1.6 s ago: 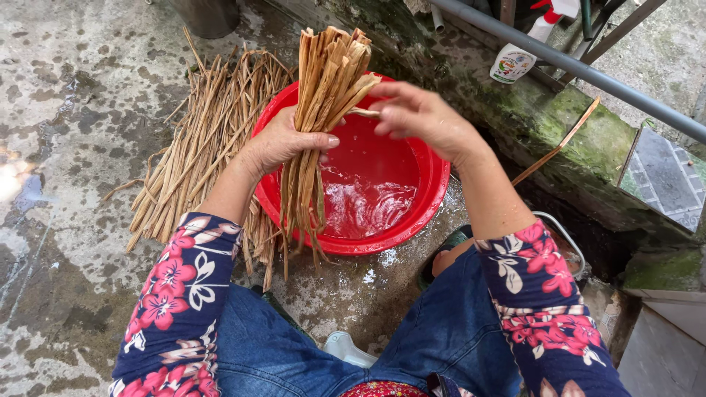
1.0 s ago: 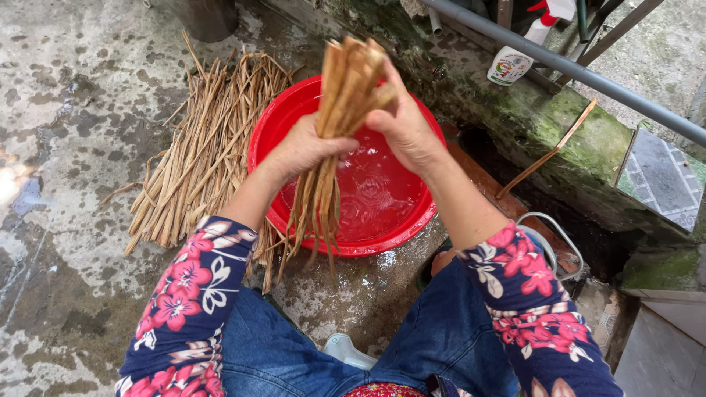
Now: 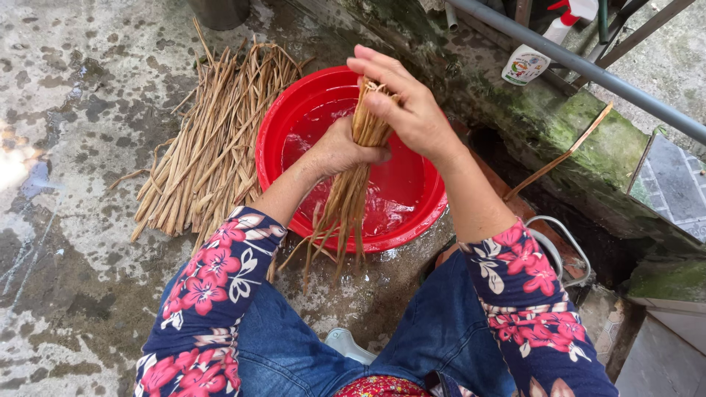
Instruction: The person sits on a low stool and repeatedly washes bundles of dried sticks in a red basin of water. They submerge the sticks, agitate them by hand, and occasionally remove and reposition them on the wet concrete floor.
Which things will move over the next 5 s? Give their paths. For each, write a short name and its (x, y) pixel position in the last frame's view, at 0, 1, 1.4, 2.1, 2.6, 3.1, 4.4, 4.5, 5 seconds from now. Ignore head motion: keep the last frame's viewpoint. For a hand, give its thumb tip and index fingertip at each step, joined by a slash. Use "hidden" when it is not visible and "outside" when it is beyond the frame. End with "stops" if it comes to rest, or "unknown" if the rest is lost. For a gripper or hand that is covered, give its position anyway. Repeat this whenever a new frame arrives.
bundle of dried tan sticks: (360, 154) (349, 135) (380, 125) (338, 157) (311, 195) (328, 160) outside outside (83, 318)
left hand: (386, 156)/(387, 128) (384, 124)/(380, 116) (397, 138)/(398, 107) (297, 139)/(291, 102) (374, 221)/(361, 233) (369, 146)/(382, 152) outside (63, 293)/(53, 290) (150, 311)/(107, 348)
right hand: (370, 105)/(359, 61) (382, 112)/(398, 25) (384, 75)/(404, 39) (437, 139)/(439, 138) (391, 199)/(391, 201) (392, 157)/(403, 152) (357, 225)/(359, 218) (361, 226)/(362, 220) (365, 231)/(367, 229)

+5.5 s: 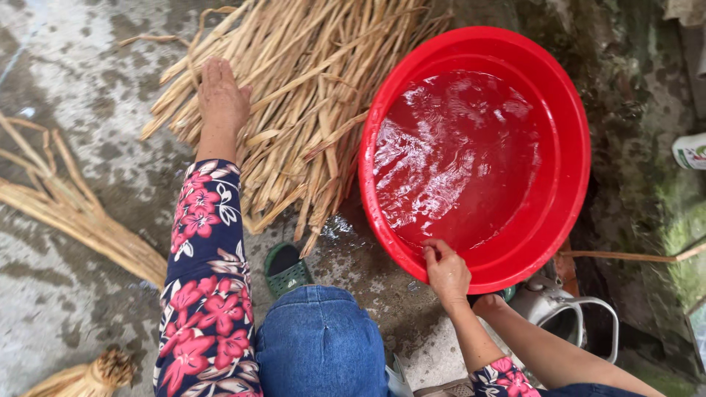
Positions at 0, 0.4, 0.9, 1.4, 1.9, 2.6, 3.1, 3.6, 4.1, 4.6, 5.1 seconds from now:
bundle of dried tan sticks: hidden (246, 54) (236, 41) (313, 52) (503, 129) (466, 91) (498, 133) (476, 150) (491, 145) (489, 145) (467, 198)
left hand: (252, 84)/(222, 50) (263, 107)/(230, 85) (248, 84)/(245, 68) (305, 152)/(304, 109) (503, 174)/(505, 131) (441, 157)/(420, 116) (500, 176)/(495, 149) (456, 249)/(442, 245) (401, 166)/(374, 135) (460, 197)/(441, 187) (418, 244)/(407, 212)
right hand: (428, 247)/(427, 243) (426, 250)/(425, 246) (421, 235)/(420, 231) (430, 200)/(472, 177) (433, 193)/(439, 177) (458, 200)/(466, 204) (485, 169)/(471, 159) (432, 190)/(431, 189) (455, 198)/(460, 201) (431, 168)/(420, 167) (492, 154)/(489, 160)

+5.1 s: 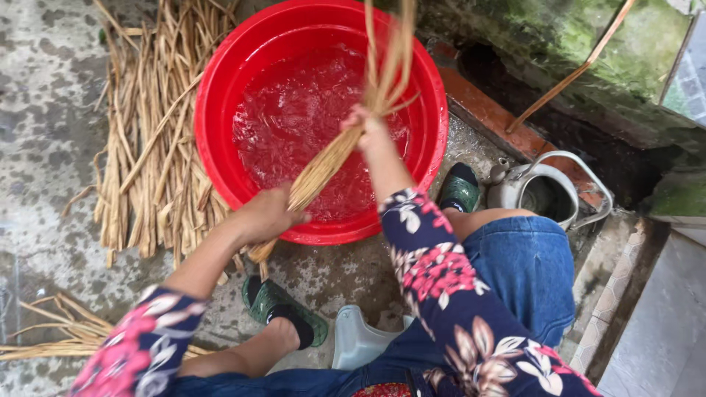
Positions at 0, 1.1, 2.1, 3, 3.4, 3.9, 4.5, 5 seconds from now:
bundle of dried tan sticks: (342, 149) (321, 88) (351, 156) (295, 104) (299, 114) (241, 101) (283, 120) (339, 97)
left hand: (308, 215)/(293, 194) (319, 173)/(302, 173) (291, 212)/(293, 202) (303, 177)/(291, 161) (319, 169)/(307, 164) (244, 145)/(241, 152) (294, 177)/(287, 171) (320, 207)/(307, 189)
right hand: (348, 98)/(348, 105) (307, 176)/(317, 157) (348, 116)/(348, 118) (308, 184)/(316, 157) (363, 148)/(373, 136) (366, 153)/(371, 148) (255, 133)/(262, 132) outside

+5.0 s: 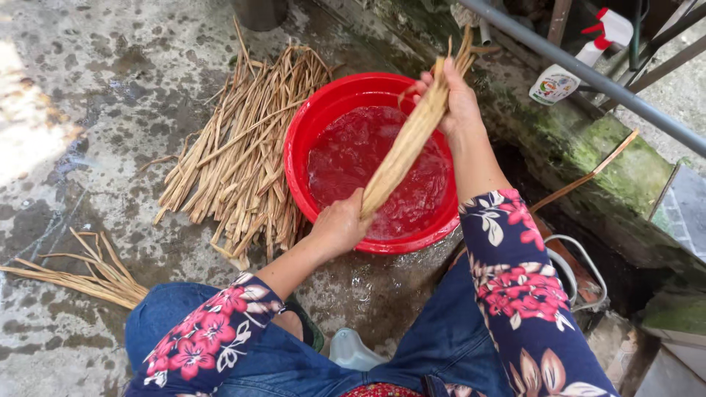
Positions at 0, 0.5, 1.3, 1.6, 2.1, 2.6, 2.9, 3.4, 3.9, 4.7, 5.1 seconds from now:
bundle of dried tan sticks: (408, 143) (374, 141) (361, 162) (373, 164) (348, 147) (343, 151) (395, 175) (355, 160) (358, 183) (401, 194) (371, 183)
left hand: (371, 215)/(363, 201) (375, 165)/(377, 163) (361, 174)/(379, 180) (375, 176)/(392, 187) (374, 159)/(374, 153) (386, 179)/(385, 172) (400, 233)/(392, 223) (337, 166)/(365, 170) (345, 167)/(374, 175) (415, 211)/(415, 214) (356, 162)/(385, 167)
right hand: (448, 68)/(433, 74) (382, 141)/(365, 147) (366, 174)/(373, 167) (390, 171)/(389, 165) (422, 170)/(405, 168) (417, 180)/(396, 181) (382, 194)/(380, 197) (342, 178)/(357, 146) (358, 178)/(366, 163) (395, 137)/(390, 147) (352, 164)/(370, 146)

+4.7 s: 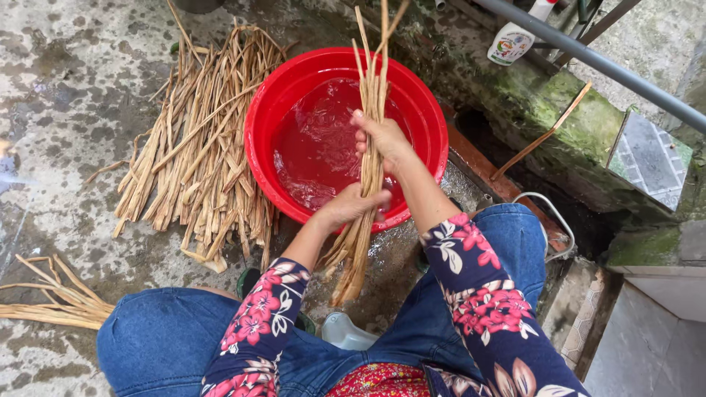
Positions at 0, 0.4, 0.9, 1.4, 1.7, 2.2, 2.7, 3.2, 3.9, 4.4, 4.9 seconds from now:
bundle of dried tan sticks: (371, 171) (339, 163) (352, 191) (376, 175) (364, 156) (373, 180) (316, 155) (348, 191) (314, 117) (345, 140) (333, 149)
left hand: (386, 186)/(388, 189) (320, 144)/(351, 145) (372, 163)/(364, 172) (389, 183)/(381, 163) (375, 165)/(373, 152) (381, 177)/(374, 184) (324, 140)/(331, 148) (370, 173)/(371, 182) (289, 44)/(312, 50) (302, 135)/(281, 153) (335, 158)/(319, 163)
right hand: (357, 113)/(354, 124) (316, 146)/(333, 125) (344, 134)/(343, 154) (393, 97)/(384, 110) (362, 108)/(365, 94) (426, 104)/(410, 107) (473, 126)/(452, 134) (360, 139)/(359, 141) (311, 194)/(314, 160) (366, 170)/(384, 162) (355, 179)/(362, 174)

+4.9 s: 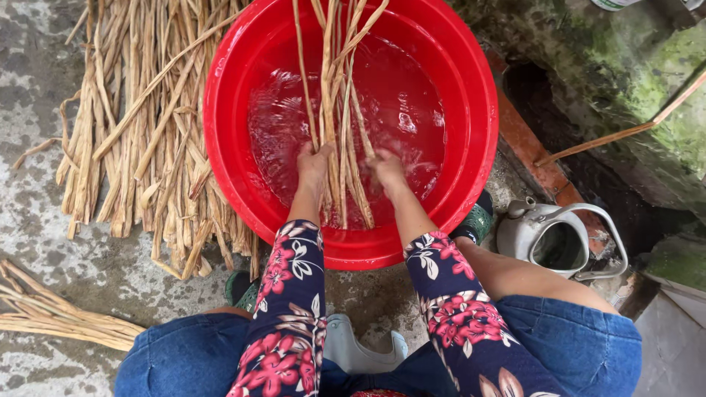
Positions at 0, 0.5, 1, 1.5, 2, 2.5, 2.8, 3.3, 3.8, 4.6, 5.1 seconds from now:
bundle of dried tan sticks: (334, 110) (348, 108) (351, 115) (355, 111) (353, 110) (372, 98) (341, 110) (287, 140) (372, 71) (345, 111) (327, 95)
left hand: (337, 132)/(315, 130) (351, 154)/(327, 160) (366, 182)/(359, 178) (358, 181)/(337, 182) (319, 124)/(363, 154) (336, 150)/(317, 165) (363, 157)/(351, 160) (248, 73)/(255, 78) (269, 108)/(243, 90) (365, 162)/(348, 165) (336, 156)/(321, 151)
right hand: (362, 154)/(370, 142) (368, 151)/(364, 151) (350, 183)/(352, 175) (349, 181)/(358, 183) (333, 161)/(335, 160) (373, 165)/(373, 163) (326, 181)/(331, 174) (353, 211)/(367, 192) (386, 153)/(400, 153) (321, 187)/(320, 174) (344, 141)/(355, 131)

